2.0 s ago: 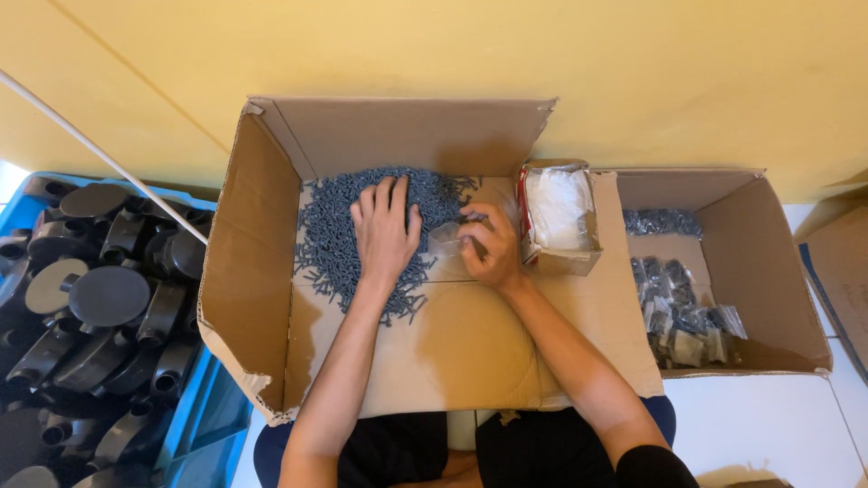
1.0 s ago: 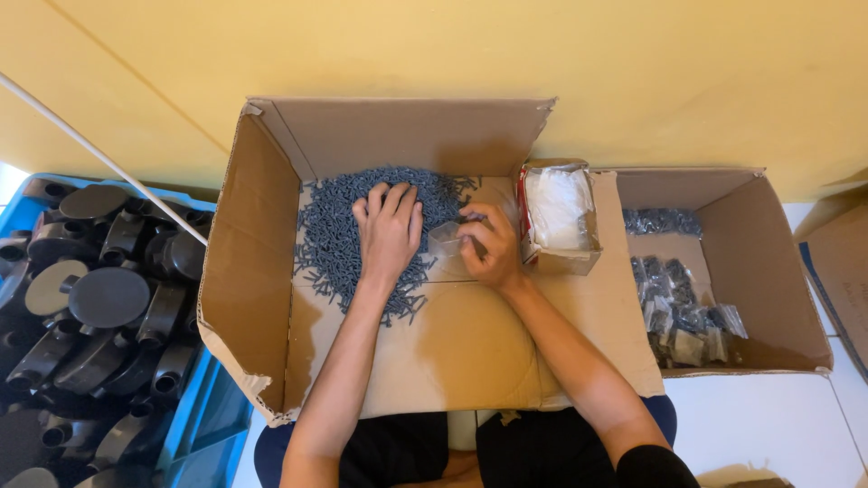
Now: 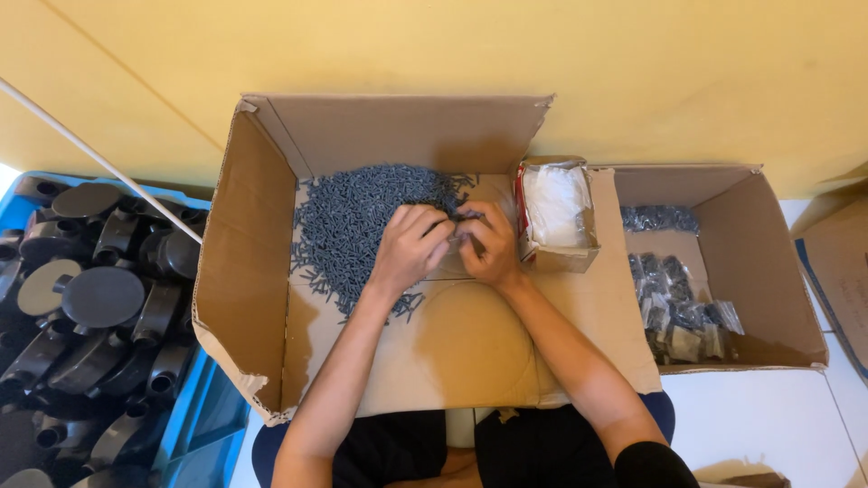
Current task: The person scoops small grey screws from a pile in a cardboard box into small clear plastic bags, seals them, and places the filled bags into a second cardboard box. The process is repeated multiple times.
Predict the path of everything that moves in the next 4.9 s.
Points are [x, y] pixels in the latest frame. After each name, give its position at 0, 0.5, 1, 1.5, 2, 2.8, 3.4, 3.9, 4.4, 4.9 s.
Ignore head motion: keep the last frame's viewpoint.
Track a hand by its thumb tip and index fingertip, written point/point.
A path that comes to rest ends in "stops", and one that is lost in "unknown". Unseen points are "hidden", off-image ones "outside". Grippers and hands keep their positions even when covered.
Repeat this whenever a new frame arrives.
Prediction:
small clear plastic bag: [456, 237] [456, 237] [455, 238] [458, 253] [429, 331] [426, 336] [427, 335] [430, 337] [453, 329] [441, 342]
left hand: [446, 228]/[450, 230] [450, 244]/[443, 248] [449, 248]/[440, 251] [443, 257]/[440, 255] [414, 355]/[427, 348] [400, 350]/[410, 347] [405, 352]/[413, 351] [413, 354]/[418, 352] [431, 338]/[440, 335] [424, 341]/[429, 341]
right hand: [463, 230]/[459, 235] [464, 230]/[461, 236] [463, 230]/[462, 239] [475, 238]/[473, 246] [436, 338]/[438, 335] [454, 314]/[444, 297] [443, 317]/[428, 300] [444, 313]/[441, 311] [476, 318]/[473, 315] [448, 336]/[447, 334]

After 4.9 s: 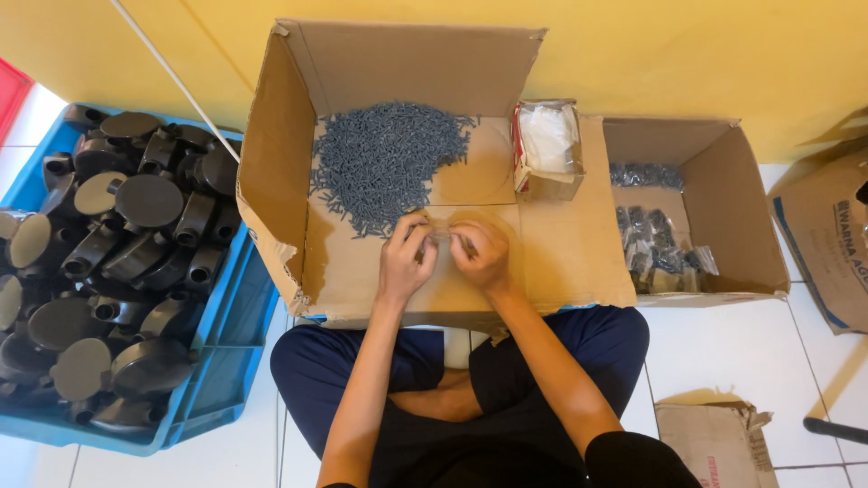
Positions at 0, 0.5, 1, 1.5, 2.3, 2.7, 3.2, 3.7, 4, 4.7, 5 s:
left hand: [429, 237]/[433, 238] [430, 239]/[434, 242] [432, 239]/[435, 244] [433, 239]/[440, 234] [435, 237]/[441, 235] [441, 237]/[445, 228] [407, 226]/[401, 222] [403, 219]/[402, 223] [415, 230]/[418, 229] [437, 236]/[439, 233] [403, 229]/[405, 222]
right hand: [450, 231]/[449, 230] [441, 248]/[440, 243] [443, 239]/[450, 237] [443, 239]/[448, 237] [455, 235]/[454, 233] stops

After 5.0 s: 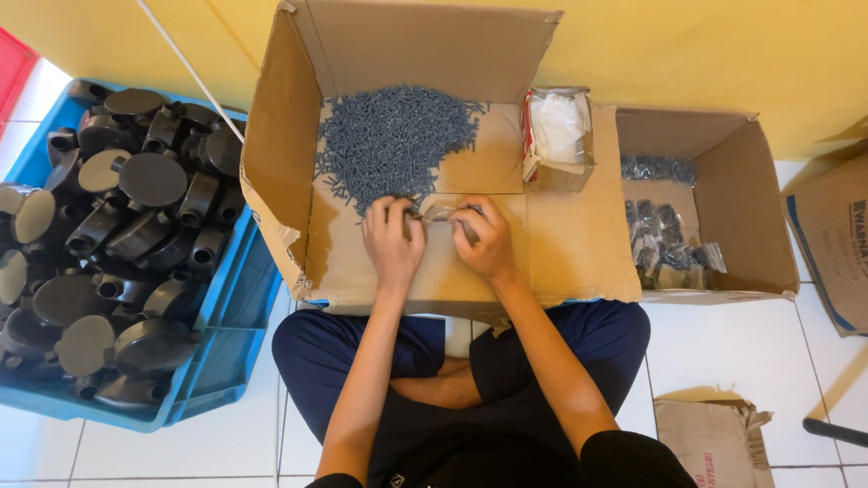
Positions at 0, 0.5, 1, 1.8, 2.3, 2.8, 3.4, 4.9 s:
left hand: [407, 217]/[409, 210] [424, 224]/[413, 220] [419, 222]/[412, 217] [423, 222]/[417, 216] [419, 213]/[417, 211] [430, 219]/[436, 217] [451, 224]/[449, 217] [409, 212]/[407, 204]

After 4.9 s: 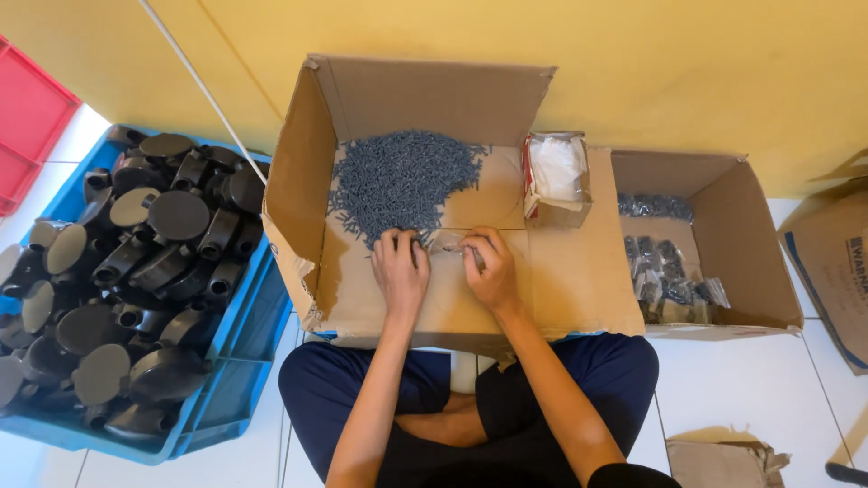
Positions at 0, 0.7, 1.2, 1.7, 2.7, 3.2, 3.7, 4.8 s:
left hand: [416, 247]/[414, 239] [419, 249]/[416, 247] [424, 244]/[425, 246] [439, 255]/[446, 256] [459, 264]/[446, 263] [414, 246]/[410, 238] [415, 249]/[413, 246] [425, 252]/[434, 255]

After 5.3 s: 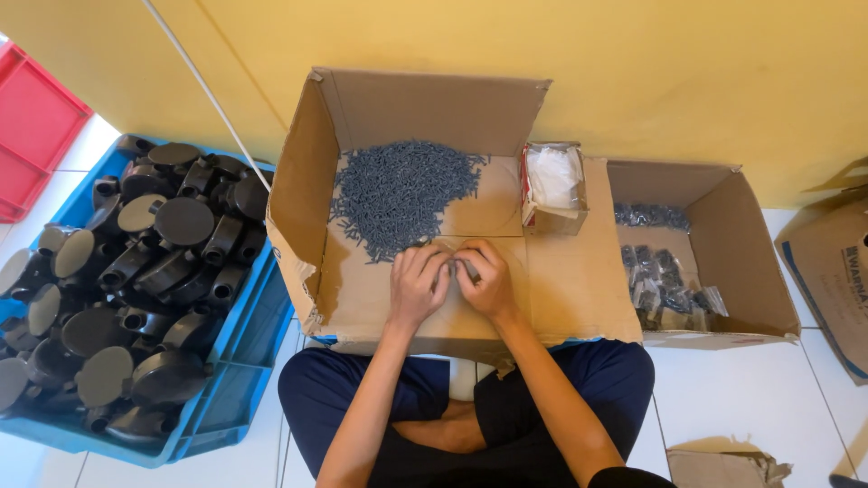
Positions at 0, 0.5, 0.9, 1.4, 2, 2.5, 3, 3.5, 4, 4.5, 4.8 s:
bunch of small grey screws: hidden hidden hidden hidden hidden hidden hidden hidden [409, 250] [425, 263] [427, 262]
left hand: [446, 264]/[450, 257] [452, 264]/[448, 259] [453, 266]/[449, 269] [453, 264]/[451, 263] [454, 266]/[447, 267] [439, 258]/[440, 255] [433, 257]/[436, 260] [435, 257]/[443, 250] [420, 254]/[417, 249] [433, 263]/[422, 256] [434, 264]/[422, 260]
right hand: [457, 260]/[454, 259] [459, 259]/[454, 259] [458, 260]/[453, 260] [461, 267]/[463, 250] [458, 262]/[456, 256] [460, 256]/[456, 254] [462, 253]/[457, 251] [466, 249]/[461, 248] [473, 248]/[470, 246] stops

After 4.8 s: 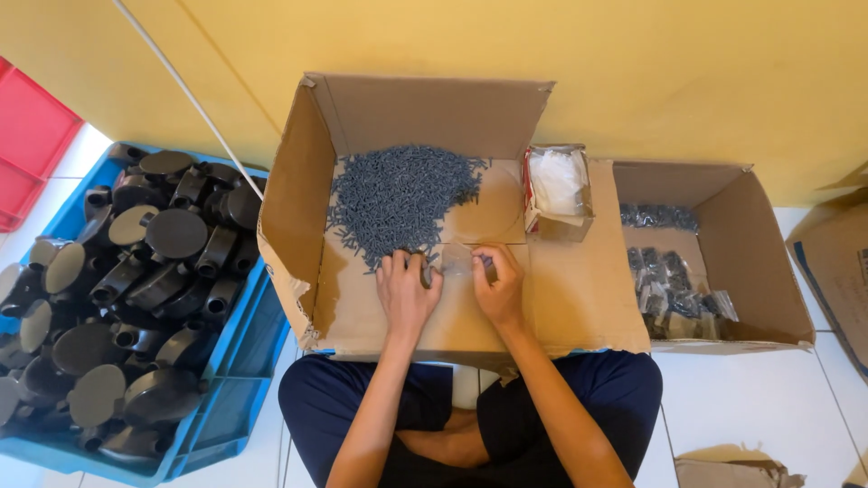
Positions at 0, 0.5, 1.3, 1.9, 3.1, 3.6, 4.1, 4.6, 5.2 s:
left hand: [433, 275]/[421, 272] [433, 264]/[432, 263] [448, 272]/[457, 272] [459, 277]/[459, 268] [460, 281]/[456, 278] [418, 260]/[420, 255] [424, 266]/[421, 262] [421, 266]/[420, 265] [442, 276]/[446, 275]
right hand: [477, 256]/[474, 256] [474, 259]/[470, 259] [467, 273]/[463, 272] [469, 272]/[464, 270] [463, 276]/[459, 268] [467, 272]/[463, 273] stops

